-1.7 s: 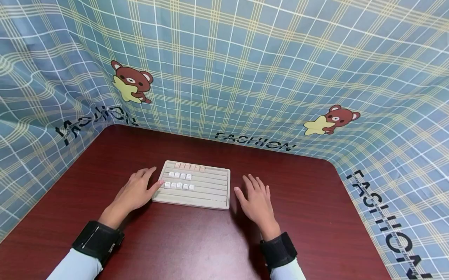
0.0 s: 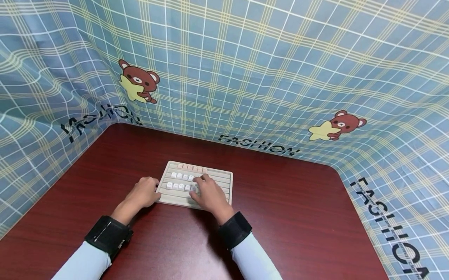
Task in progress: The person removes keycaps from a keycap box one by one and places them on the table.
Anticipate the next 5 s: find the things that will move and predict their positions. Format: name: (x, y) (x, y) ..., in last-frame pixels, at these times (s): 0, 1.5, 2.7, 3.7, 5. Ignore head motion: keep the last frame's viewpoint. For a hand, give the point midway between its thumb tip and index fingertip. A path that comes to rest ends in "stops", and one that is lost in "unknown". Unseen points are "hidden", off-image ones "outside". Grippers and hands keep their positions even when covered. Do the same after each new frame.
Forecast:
white keycap: (193, 188) (193, 188) (194, 187) (236, 183) (251, 194)
right hand: (192, 187) (192, 190) (193, 189) (234, 185) (250, 196)

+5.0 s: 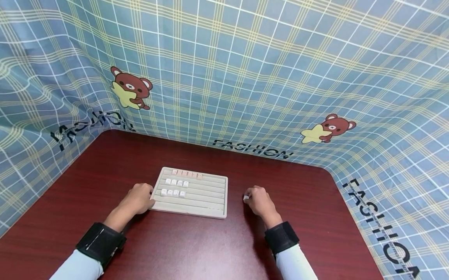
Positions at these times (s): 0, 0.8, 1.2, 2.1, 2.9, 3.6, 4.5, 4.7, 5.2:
right hand: (245, 200) (246, 199) (246, 200) (233, 190) (204, 191) (186, 194) (183, 196) stops

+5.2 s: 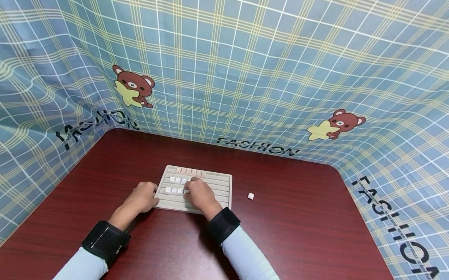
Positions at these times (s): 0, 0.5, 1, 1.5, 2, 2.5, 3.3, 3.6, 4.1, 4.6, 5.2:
white keycap: (186, 191) (187, 191) (193, 189) (209, 190) (227, 189) (238, 192) (239, 194) (239, 194) (239, 194) hidden hidden
right hand: (185, 194) (185, 193) (191, 192) (206, 192) (224, 191) (236, 194) (237, 196) (237, 196) (238, 197) (234, 193) (215, 191)

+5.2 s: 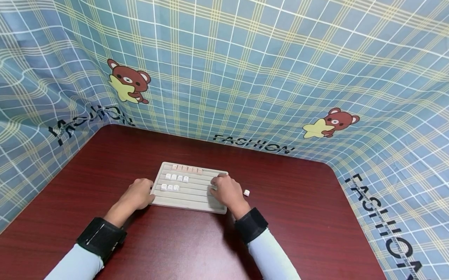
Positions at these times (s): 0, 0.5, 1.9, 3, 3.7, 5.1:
white keycap: (176, 187) (176, 187) (175, 189) (186, 189) (222, 190) (240, 195)
right hand: (211, 188) (191, 189) (177, 193) (186, 194) (220, 192) (240, 198)

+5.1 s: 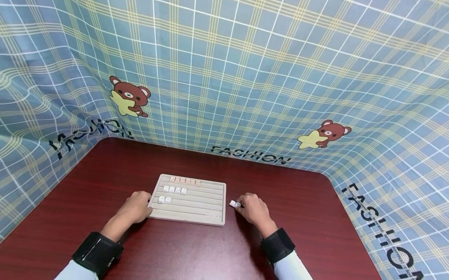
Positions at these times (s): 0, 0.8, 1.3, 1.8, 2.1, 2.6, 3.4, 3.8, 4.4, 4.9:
right hand: (238, 207) (237, 206) (231, 201) (216, 195) (204, 192) (188, 191) (183, 193) stops

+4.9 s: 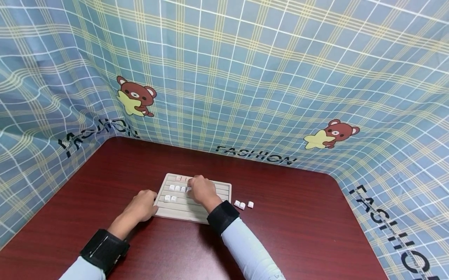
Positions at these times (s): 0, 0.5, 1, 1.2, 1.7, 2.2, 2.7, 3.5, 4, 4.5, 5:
white keycap: (189, 189) (203, 188) (237, 191) (247, 193) (248, 198) stops
right hand: (189, 192) (200, 189) (237, 193) (247, 196) (247, 200) (247, 202) (247, 201) (229, 190) (202, 191) (190, 190) (184, 191)

